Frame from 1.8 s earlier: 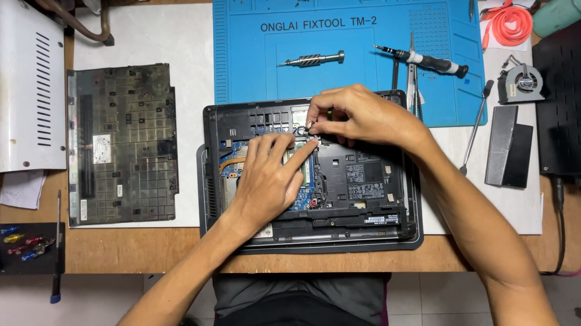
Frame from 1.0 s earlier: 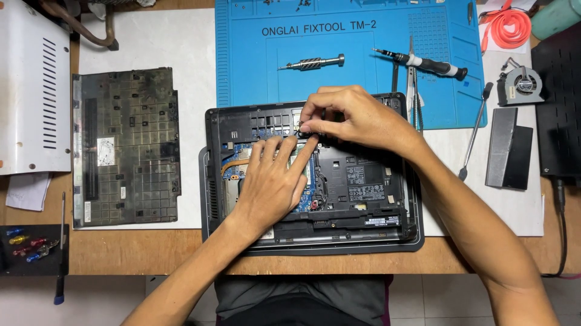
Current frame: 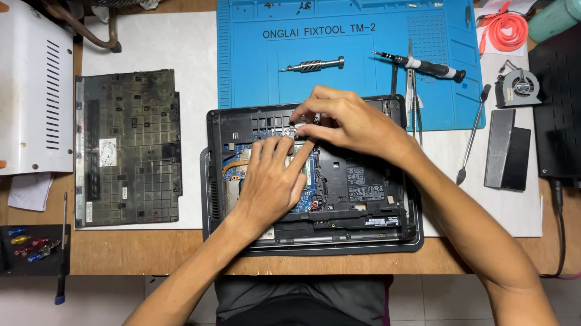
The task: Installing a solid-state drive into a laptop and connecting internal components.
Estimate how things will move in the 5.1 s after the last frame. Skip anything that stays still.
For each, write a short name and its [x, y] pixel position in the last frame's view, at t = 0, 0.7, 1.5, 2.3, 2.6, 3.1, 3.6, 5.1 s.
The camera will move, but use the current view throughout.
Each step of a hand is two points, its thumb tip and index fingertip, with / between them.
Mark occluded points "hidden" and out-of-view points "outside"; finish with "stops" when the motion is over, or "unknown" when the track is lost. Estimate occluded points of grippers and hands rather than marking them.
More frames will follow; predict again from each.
left hand: [296, 169]/[311, 146] [295, 167]/[314, 142] [296, 168]/[312, 142] [285, 149]/[289, 123] [295, 137]/[304, 129] [289, 145]/[293, 146] [298, 143]/[296, 145] [294, 138]/[300, 129]
right hand: [302, 131]/[300, 120] [326, 129]/[331, 131] [308, 126]/[308, 127] [319, 132]/[322, 120] [317, 138]/[322, 121] [314, 138]/[318, 121] [312, 140]/[316, 123] [307, 143]/[318, 120]

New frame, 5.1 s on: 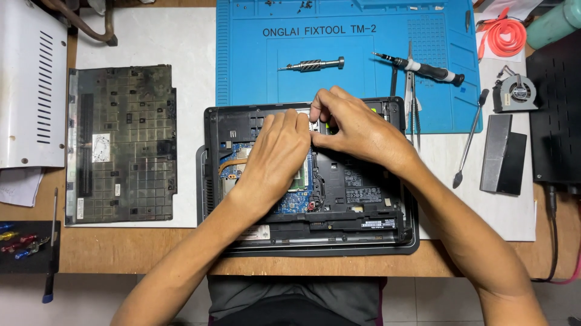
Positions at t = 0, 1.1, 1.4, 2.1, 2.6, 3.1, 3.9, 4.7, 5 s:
thin black antenna cable: hidden [321, 116] [319, 117] [315, 130] [317, 118] stops
left hand: [294, 137]/[301, 128] [318, 120]/[318, 108] [317, 121]/[320, 113] [302, 147]/[310, 137] [313, 132]/[312, 127] [310, 124]/[310, 128] [308, 123]/[308, 123] [300, 116]/[307, 107] [300, 115]/[308, 107]
right hand: [308, 142]/[319, 120] [333, 116]/[327, 109] [323, 120]/[328, 117] [316, 127]/[328, 126] [327, 106]/[325, 103] [320, 115]/[322, 108] [321, 118]/[322, 114] stops

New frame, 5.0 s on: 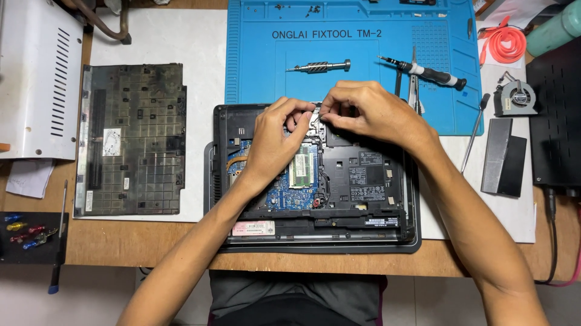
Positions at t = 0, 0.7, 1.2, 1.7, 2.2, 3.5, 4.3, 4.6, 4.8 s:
thin black antenna cable: [320, 115] [319, 116] [321, 115] [321, 115] [321, 115] [319, 114] [316, 131] [316, 126] [317, 124]
left hand: [306, 115]/[314, 108] [309, 116]/[316, 110] [310, 118]/[318, 112] [311, 118]/[319, 113] [311, 118]/[319, 113] [307, 114]/[317, 109] [299, 150]/[305, 143] [301, 150]/[308, 131] [305, 152]/[311, 130]
right hand: [329, 119]/[329, 116] [328, 122]/[329, 120] [330, 118]/[332, 115] [330, 115]/[333, 115] [330, 118]/[333, 117] [330, 122]/[329, 119] [326, 129]/[313, 121] [330, 132]/[316, 121] [329, 134]/[315, 123]

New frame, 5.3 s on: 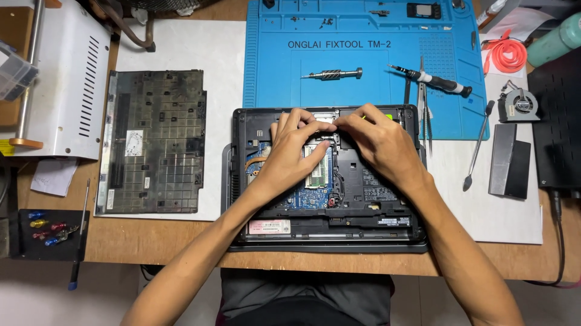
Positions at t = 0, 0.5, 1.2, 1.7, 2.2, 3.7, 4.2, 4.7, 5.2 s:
right hand: [347, 127]/[335, 127] [346, 126]/[338, 128] [352, 122]/[341, 127] [352, 122]/[346, 122] [341, 129]/[340, 125] stops

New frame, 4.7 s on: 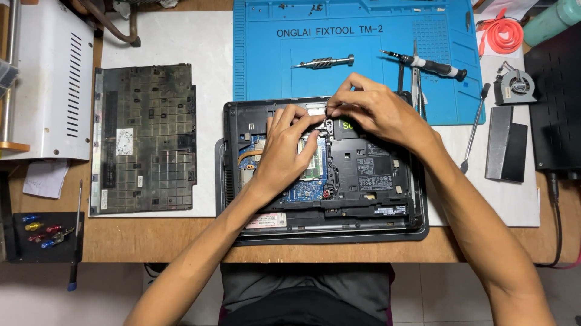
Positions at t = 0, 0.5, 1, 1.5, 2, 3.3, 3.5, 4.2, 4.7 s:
left hand: [315, 134]/[324, 119] [316, 137]/[327, 123] [311, 133]/[325, 123] [308, 130]/[321, 124] [307, 130]/[321, 122] [292, 121]/[309, 113] [301, 129]/[320, 125] [304, 126]/[317, 122] [317, 127]/[318, 127]
right hand: [335, 110]/[333, 110] [336, 110]/[331, 112] [335, 116]/[336, 106] [336, 115]/[334, 114] [332, 122]/[331, 112] [336, 119]/[336, 116] [336, 124]/[337, 118] [333, 120]/[331, 118] [346, 109]/[335, 114]

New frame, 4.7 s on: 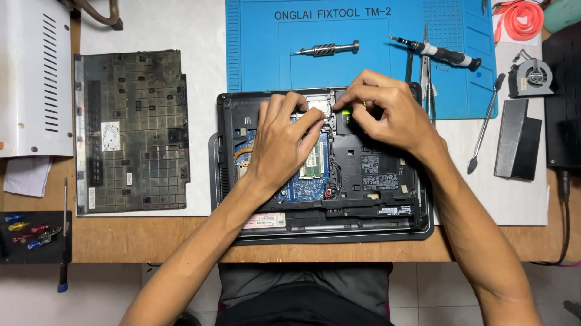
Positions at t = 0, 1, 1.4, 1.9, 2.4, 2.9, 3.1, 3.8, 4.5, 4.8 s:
left hand: [319, 122]/[320, 122] [323, 121]/[324, 122] [332, 117]/[332, 122] [322, 121]/[322, 123] [319, 118]/[320, 121] [324, 119]/[324, 121] [328, 120]/[326, 122] [327, 120]/[328, 122] [309, 120]/[321, 122] [314, 125]/[323, 126]
right hand: [351, 103]/[339, 108] [348, 116]/[347, 119] [352, 115]/[350, 120] [352, 115]/[345, 117] [353, 114]/[343, 118] [350, 115]/[343, 116] [350, 113]/[348, 117] [351, 110]/[348, 113] [344, 123]/[343, 125] [344, 123]/[346, 127]

